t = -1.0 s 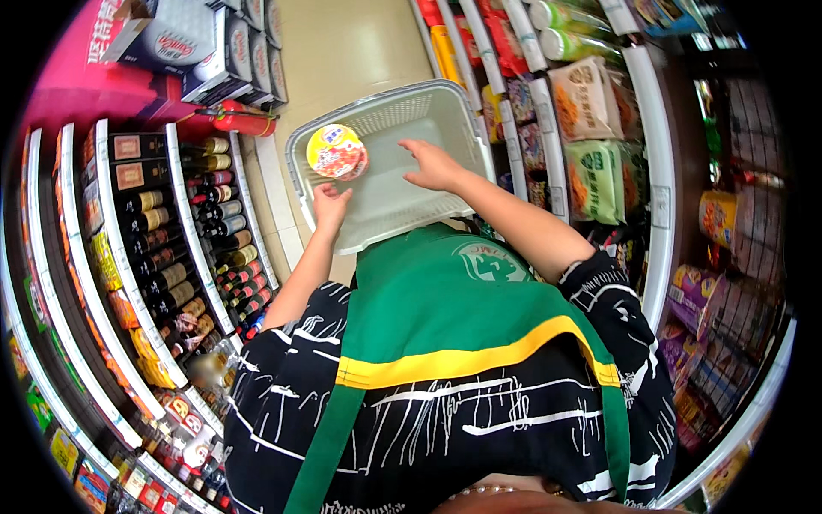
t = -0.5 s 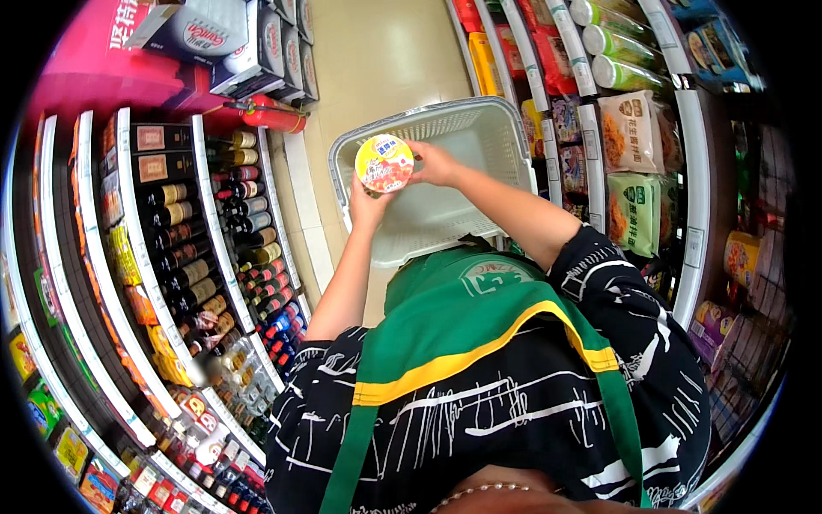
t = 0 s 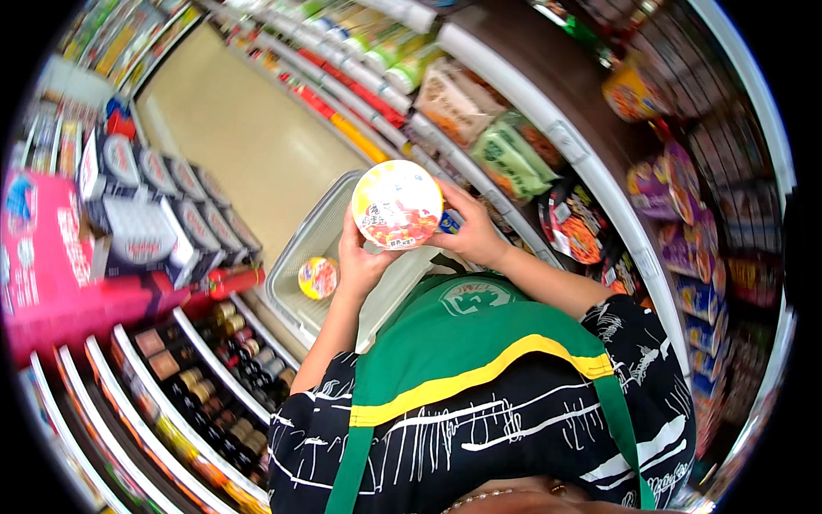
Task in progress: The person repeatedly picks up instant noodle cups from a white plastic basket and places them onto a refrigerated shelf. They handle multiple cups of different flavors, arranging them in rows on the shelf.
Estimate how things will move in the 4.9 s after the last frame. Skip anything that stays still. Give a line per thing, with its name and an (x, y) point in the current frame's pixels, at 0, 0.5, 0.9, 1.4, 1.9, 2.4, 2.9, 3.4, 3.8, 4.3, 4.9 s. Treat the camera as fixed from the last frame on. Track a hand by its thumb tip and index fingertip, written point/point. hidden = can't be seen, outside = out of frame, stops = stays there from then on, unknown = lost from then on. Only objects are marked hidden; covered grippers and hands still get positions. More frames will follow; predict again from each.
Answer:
yellow mini noodle cup: (397, 204) (598, 103) (607, 91) (610, 98) (612, 100) (630, 115) stops
yellow mini noodle cup: (319, 276) (319, 276) (319, 276) (319, 276) (319, 276) (319, 276) (319, 276) (336, 283) (337, 272) (399, 128) (564, 12)
left hand: (410, 244)/(367, 195) (556, 140)/(549, 57) (568, 111)/(566, 49) (570, 114)/(571, 57) (569, 120)/(567, 60) (534, 127)/(531, 62) (393, 293)/(379, 286) (373, 289)/(341, 291) (378, 286)/(340, 279) (418, 196)/(375, 140) (531, 68)/(528, 18)
right hand: (422, 242)/(428, 179) (552, 162)/(613, 131) (559, 141)/(622, 124) (560, 144)/(621, 128) (554, 154)/(618, 136) (553, 199)/(604, 162) (435, 261)/(420, 237) (378, 272)/(354, 250) (378, 279)/(361, 250) (432, 194)/(461, 130) (516, 97)/(581, 70)

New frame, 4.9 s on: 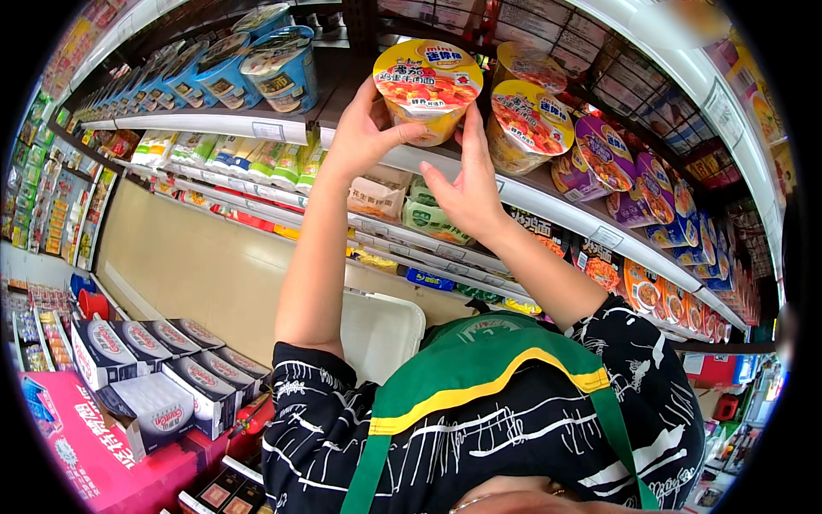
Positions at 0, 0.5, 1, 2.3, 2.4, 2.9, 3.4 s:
yellow mini noodle cup: (428, 87) (439, 94) (445, 97) (463, 125) stops
yellow mini noodle cup: hidden hidden hidden (358, 377) (358, 375) (347, 360) (315, 203)
left hand: (427, 132)/(401, 73) (432, 134)/(417, 79) (434, 135)/(417, 78) (386, 361)/(370, 377) (388, 359)/(371, 373) (401, 359)/(345, 361) (373, 210)/(281, 174)
right hand: (427, 166)/(473, 101) (429, 170)/(480, 110) (436, 176)/(486, 116) (382, 362)/(363, 343) (383, 365)/(367, 346) (396, 339)/(371, 313) (389, 269)/(385, 168)

